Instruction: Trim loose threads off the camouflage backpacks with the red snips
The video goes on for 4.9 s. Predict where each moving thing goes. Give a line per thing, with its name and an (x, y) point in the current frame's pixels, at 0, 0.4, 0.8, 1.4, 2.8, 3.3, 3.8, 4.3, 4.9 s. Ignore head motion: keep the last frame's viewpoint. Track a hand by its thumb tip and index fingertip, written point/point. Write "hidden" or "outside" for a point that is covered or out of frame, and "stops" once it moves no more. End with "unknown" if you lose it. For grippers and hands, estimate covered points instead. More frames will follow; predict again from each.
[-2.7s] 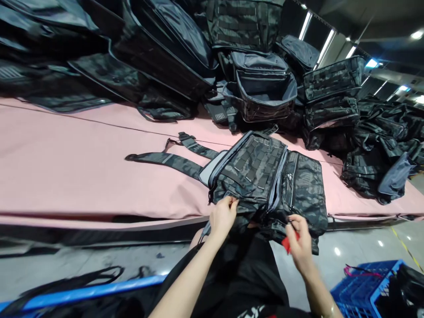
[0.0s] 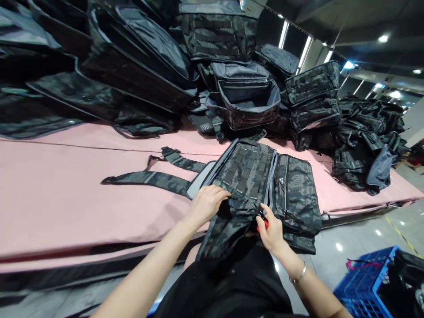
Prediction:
camouflage backpack: (262, 185) (251, 187) (249, 188) (249, 188) (251, 189) (250, 189) (249, 188) (249, 185) (247, 189)
red thread snips: (264, 220) (277, 216) (263, 228) (247, 234) (254, 237) (251, 237) (268, 223) (263, 227) (275, 226)
left hand: (227, 196)/(230, 197) (212, 214)/(212, 220) (214, 234)/(210, 228) (212, 238)/(210, 234) (214, 233)/(211, 241) (216, 236)/(213, 240) (219, 229)/(217, 232) (236, 220)/(235, 221) (216, 229)/(204, 216)
right hand: (260, 219)/(262, 205) (276, 211)/(271, 204) (254, 227)/(255, 216) (235, 236)/(236, 227) (245, 240)/(246, 229) (244, 241)/(242, 234) (260, 225)/(261, 220) (259, 229)/(260, 222) (279, 213)/(274, 215)

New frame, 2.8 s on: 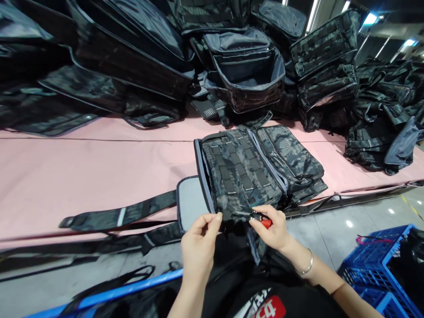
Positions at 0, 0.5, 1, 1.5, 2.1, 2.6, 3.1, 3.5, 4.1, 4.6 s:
camouflage backpack: (255, 172) (254, 172) (254, 172) (253, 169) (253, 173) (251, 196) (254, 200) (259, 199) (260, 205) (265, 209)
red thread snips: (261, 219) (257, 219) (275, 205) (270, 209) (282, 208) (256, 177) (220, 163) (222, 164) (222, 177) (217, 189)
left hand: (221, 216)/(220, 222) (223, 218)/(222, 221) (225, 212)/(224, 214) (242, 203)/(241, 203) (225, 211)/(213, 199) unknown
right hand: (251, 222)/(252, 211) (250, 223)/(249, 216) (267, 207)/(268, 202) (267, 211)/(267, 204) (286, 196)/(281, 197) (253, 160)/(249, 168) (214, 158)/(219, 159) (218, 160)/(222, 161) (212, 169)/(213, 176) (208, 182)/(208, 185)

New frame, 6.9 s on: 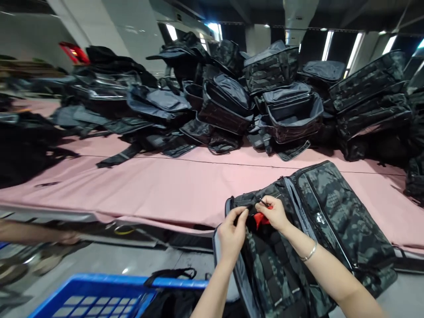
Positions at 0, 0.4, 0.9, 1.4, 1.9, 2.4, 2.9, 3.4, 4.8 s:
camouflage backpack: (301, 238) (304, 239) (303, 239) (303, 240) (303, 239) (301, 236) (301, 236) (302, 234) (298, 221)
red thread snips: (262, 211) (262, 209) (263, 209) (265, 207) (277, 198) (274, 196) (271, 200) (285, 191) (280, 184)
left hand: (246, 212)/(247, 209) (237, 209)/(235, 209) (241, 210)/(240, 209) (240, 210)/(239, 210) (251, 194)/(252, 196) (255, 194)/(253, 198) (253, 194)/(252, 199) (233, 193)/(234, 204) (261, 201)/(253, 187)
right hand: (256, 204)/(262, 211) (255, 210)/(256, 204) (256, 209)/(256, 208) (257, 209)/(258, 206) (272, 191)/(274, 192) (267, 196)/(271, 194) (265, 202)/(269, 198) (280, 186)/(281, 186) (274, 184)/(279, 182)

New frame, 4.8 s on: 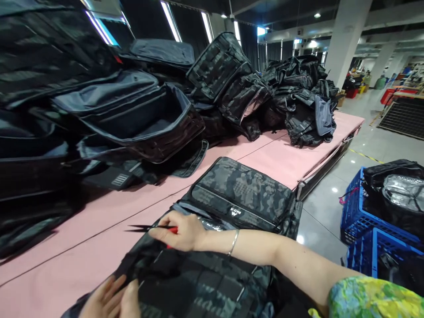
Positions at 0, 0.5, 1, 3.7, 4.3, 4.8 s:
camouflage backpack: (215, 243) (212, 248) (207, 248) (109, 296) (130, 282) (135, 283)
red thread snips: (162, 230) (166, 232) (199, 202) (127, 244) (140, 238) (142, 246)
left hand: (136, 280)/(110, 272) outside outside unknown
right hand: (151, 238)/(159, 228) (155, 236)/(166, 232) (196, 187)/(196, 195) (97, 267)/(100, 248) (115, 255)/(123, 236) (120, 265)/(127, 249)

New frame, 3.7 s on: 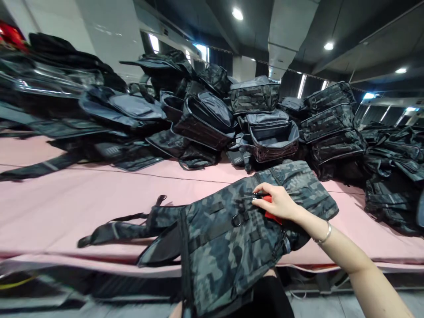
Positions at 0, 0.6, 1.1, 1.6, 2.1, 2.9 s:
camouflage backpack: (248, 221) (255, 222) (254, 225) stops
red thread snips: (264, 201) (269, 202) (266, 207) (265, 214) (264, 217) (274, 210)
right hand: (254, 202)/(255, 194) (261, 202)/(263, 195) (258, 209)/(259, 203) (257, 222)/(258, 214) (257, 224)/(259, 218) (266, 210)/(268, 203)

